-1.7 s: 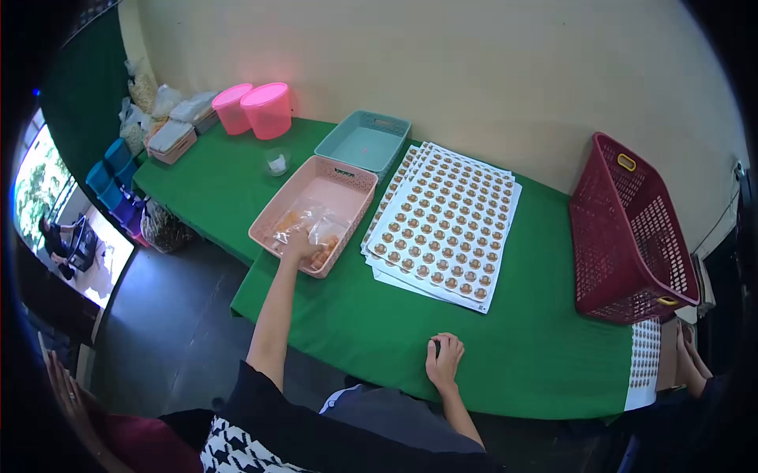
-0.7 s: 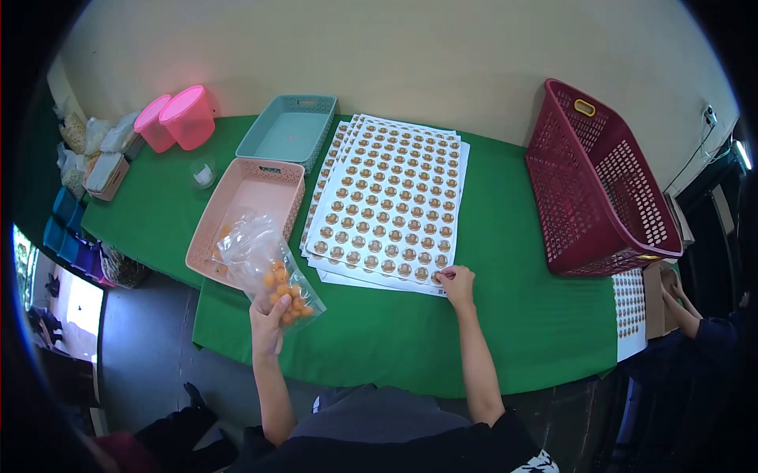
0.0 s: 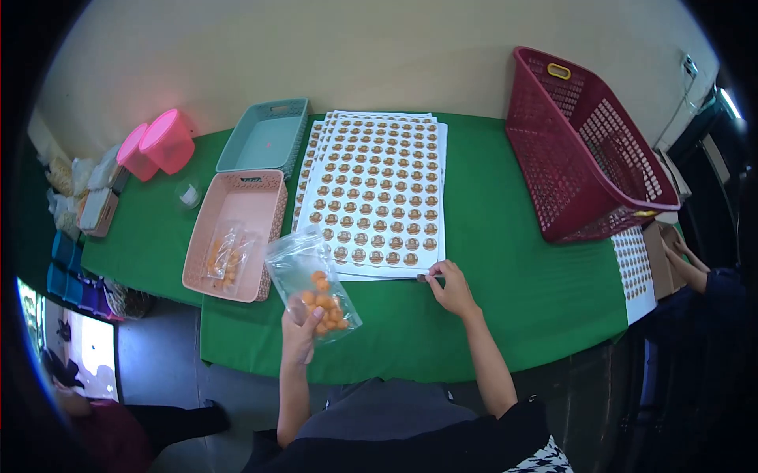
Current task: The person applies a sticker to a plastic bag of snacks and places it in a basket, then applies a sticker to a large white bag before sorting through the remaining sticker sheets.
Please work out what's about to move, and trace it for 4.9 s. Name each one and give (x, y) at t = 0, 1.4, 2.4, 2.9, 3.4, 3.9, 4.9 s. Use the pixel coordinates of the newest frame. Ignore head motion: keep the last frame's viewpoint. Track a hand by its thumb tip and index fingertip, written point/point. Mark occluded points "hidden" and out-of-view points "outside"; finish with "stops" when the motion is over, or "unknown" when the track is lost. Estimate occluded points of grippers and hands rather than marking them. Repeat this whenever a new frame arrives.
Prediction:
clear zip bag of orange snacks: (313, 287) (433, 431) outside (572, 388) (575, 339) (602, 333) (641, 318)
round brown logo sticker: (422, 278) (418, 456) outside (561, 405) (569, 356) (601, 351) hidden
left hand: (317, 306)/(314, 290) (411, 456)/(420, 435) outside (557, 400)/(555, 398) (564, 357)/(561, 349) (601, 319)/(596, 327) (643, 306)/(639, 303)
right hand: (432, 277)/(435, 274) (407, 462)/(430, 428) outside (569, 406)/(571, 394) (574, 361)/(577, 344) (614, 336)/(606, 320) (648, 307)/(643, 303)

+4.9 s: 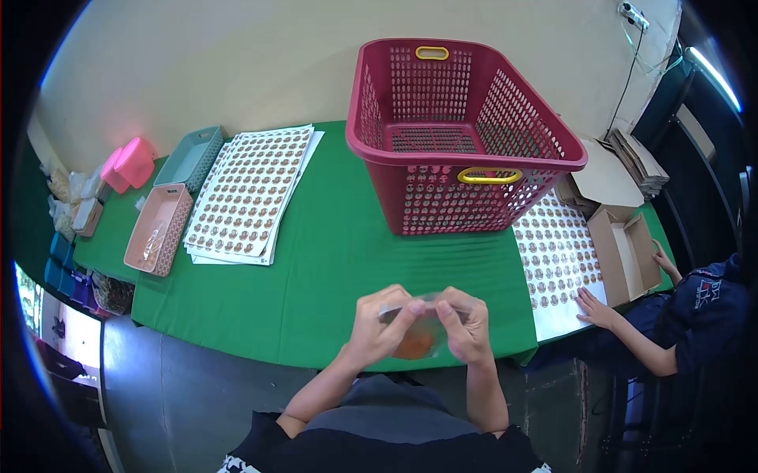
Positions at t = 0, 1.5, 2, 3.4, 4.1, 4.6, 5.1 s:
clear zip bag of orange snacks: (153, 246) (153, 246) (153, 246) (148, 249) (140, 268) (150, 278) (145, 270)
round brown logo sticker: hidden hidden hidden hidden (208, 242) (208, 242) (239, 246)
left hand: (421, 308)/(420, 303) (189, 337)/(196, 335) (129, 440)/(132, 428) (110, 276)/(112, 279) (134, 260)/(147, 263) (139, 277)/(152, 272) (139, 267)/(145, 261)
right hand: (432, 312)/(425, 305) (285, 298)/(282, 295) (175, 343)/(175, 339) (145, 258)/(146, 255) (127, 281)/(125, 277) (146, 290)/(145, 289) (245, 245)/(248, 243)

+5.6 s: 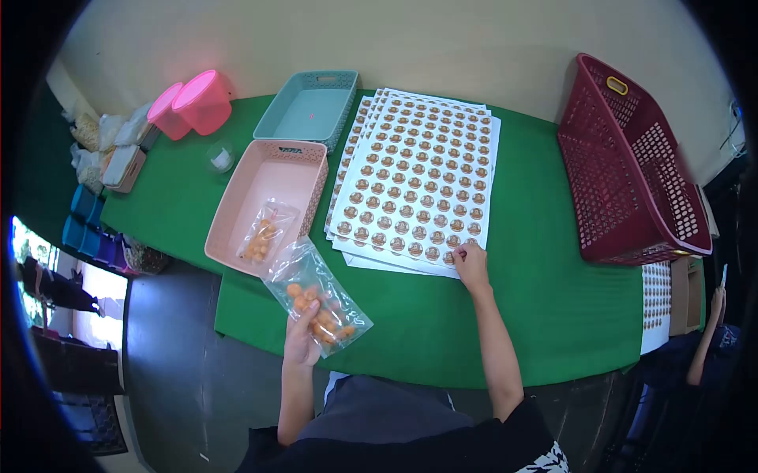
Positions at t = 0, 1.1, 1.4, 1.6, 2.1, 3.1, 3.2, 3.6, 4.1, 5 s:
clear zip bag of orange snacks: (317, 299) (302, 316) (319, 320) (360, 316) (416, 389) outside outside outside outside outside
round brown logo sticker: (450, 257) (448, 259) (447, 287) (459, 309) (430, 395) (431, 462) (449, 468) outside outside outside
left hand: (314, 305)/(317, 289) (313, 315)/(312, 299) (321, 317)/(323, 300) (360, 315)/(367, 298) (394, 381)/(418, 339) (422, 461)/(447, 432) (439, 467)/(461, 441) outside outside outside
right hand: (455, 254)/(457, 253) (450, 259)/(455, 254) (453, 281)/(455, 279) (466, 304)/(469, 294) (473, 408)/(455, 367) outside/(461, 468) outside outside outside outside

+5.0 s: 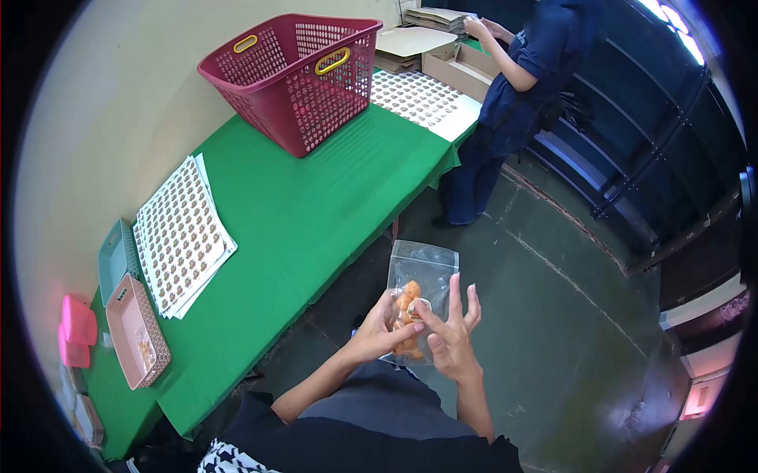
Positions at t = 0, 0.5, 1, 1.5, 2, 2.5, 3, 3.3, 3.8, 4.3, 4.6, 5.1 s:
clear zip bag of orange snacks: (420, 302) (385, 238) (329, 204) (330, 180) (355, 163) (295, 171) (318, 237) (298, 233) (280, 191) (308, 209) (310, 209) (305, 165)
round brown logo sticker: (418, 310) (374, 237) (319, 196) (321, 168) (352, 150) hidden hidden hidden hidden (303, 201) (306, 198) (300, 159)
left hand: (422, 325)/(415, 294) (359, 227)/(371, 224) (319, 175)/(318, 180) (316, 154)/(313, 159) (341, 150)/(338, 152) (345, 151)/(284, 164) (292, 221)/(287, 220) (280, 224)/(281, 229) (273, 201)/(242, 208) (292, 188)/(290, 186) (290, 192)/(286, 197) (295, 176)/(265, 173)
right hand: (426, 337)/(418, 304) (392, 230)/(420, 184) (319, 171)/(314, 167) (326, 152)/(318, 148) (360, 135)/(358, 135) (325, 164)/(312, 169) (293, 212)/(283, 223) (285, 207)/(280, 206) (285, 165)/(286, 166) (297, 187)/(283, 186) (302, 180)/(301, 179) (316, 115)/(309, 126)

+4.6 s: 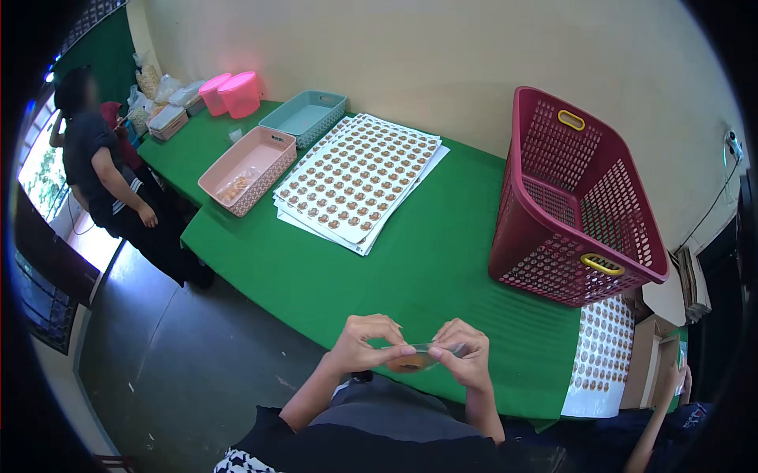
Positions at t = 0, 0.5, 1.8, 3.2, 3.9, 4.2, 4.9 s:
clear zip bag of orange snacks: (411, 357) (465, 320) (540, 342) (573, 282) hidden hidden hidden
round brown logo sticker: (409, 367) (458, 331) (545, 354) hidden hidden hidden hidden
left hand: (409, 346)/(403, 343) (426, 348)/(417, 310) (540, 362)/(540, 347) (217, 353)/(248, 354) (125, 427)/(140, 418) unknown
right hand: (431, 350)/(431, 348) (521, 322)/(504, 319) (548, 360)/(547, 350) (385, 386)/(384, 373) (228, 341)/(226, 332) (225, 291)/(222, 284) (219, 211)/(218, 205)

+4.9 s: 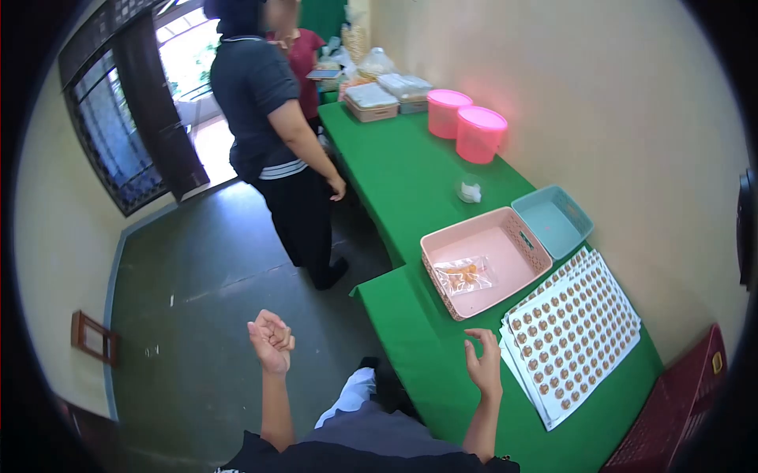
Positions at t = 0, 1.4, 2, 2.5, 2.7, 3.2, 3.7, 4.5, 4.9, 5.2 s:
clear zip bag of orange snacks: (463, 274) (466, 267) (442, 234) (465, 295) (474, 299) (432, 252) (433, 296) (457, 306) (489, 319) (531, 349)
round brown logo sticker: hidden hidden hidden (546, 388) (546, 388) (546, 388) (546, 388) (549, 385) (566, 375) (568, 399)
left hand: (242, 321)/(277, 329) (353, 180)/(364, 199) (416, 211)/(444, 232) (466, 278)/(485, 297) (468, 266)/(498, 289) (405, 237)/(437, 229) (402, 279)/(437, 269) (427, 287)/(461, 282) (459, 299)/(495, 296) (506, 332)/(533, 325)
right hand: (470, 343)/(471, 333) (440, 279)/(453, 272) (411, 254)/(433, 235) (421, 308)/(453, 292) (459, 338)/(498, 322) (520, 429)/(540, 423) (521, 411)/(540, 399) (523, 398)/(551, 384) (539, 386)/(572, 376) (569, 387)/(578, 378)

